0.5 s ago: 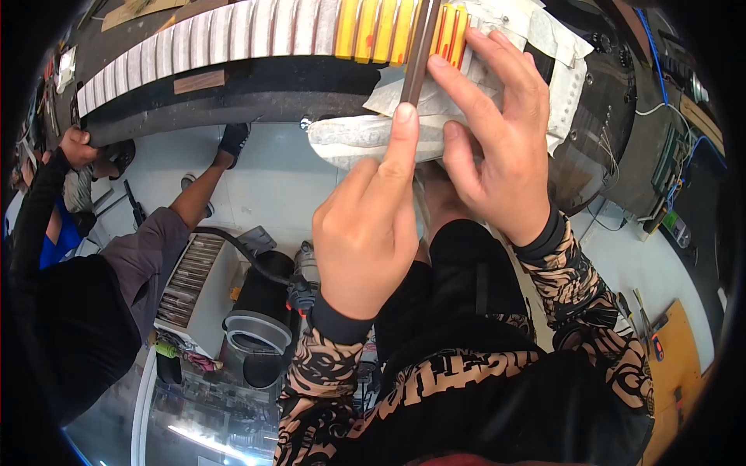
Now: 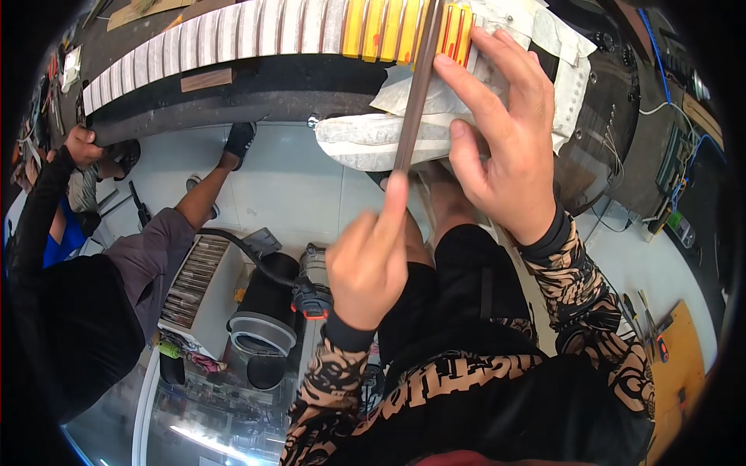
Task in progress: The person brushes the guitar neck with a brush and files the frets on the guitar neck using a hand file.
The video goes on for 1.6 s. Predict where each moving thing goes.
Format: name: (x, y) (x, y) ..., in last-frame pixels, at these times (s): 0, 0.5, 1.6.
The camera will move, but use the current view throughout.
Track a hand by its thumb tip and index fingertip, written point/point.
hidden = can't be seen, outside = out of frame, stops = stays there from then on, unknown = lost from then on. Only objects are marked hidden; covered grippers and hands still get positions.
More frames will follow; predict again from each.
long metal hand file: (417, 91) (409, 134) (414, 127)
left hand: (392, 219)/(398, 171) (385, 239)/(388, 201) (384, 240)/(389, 201)

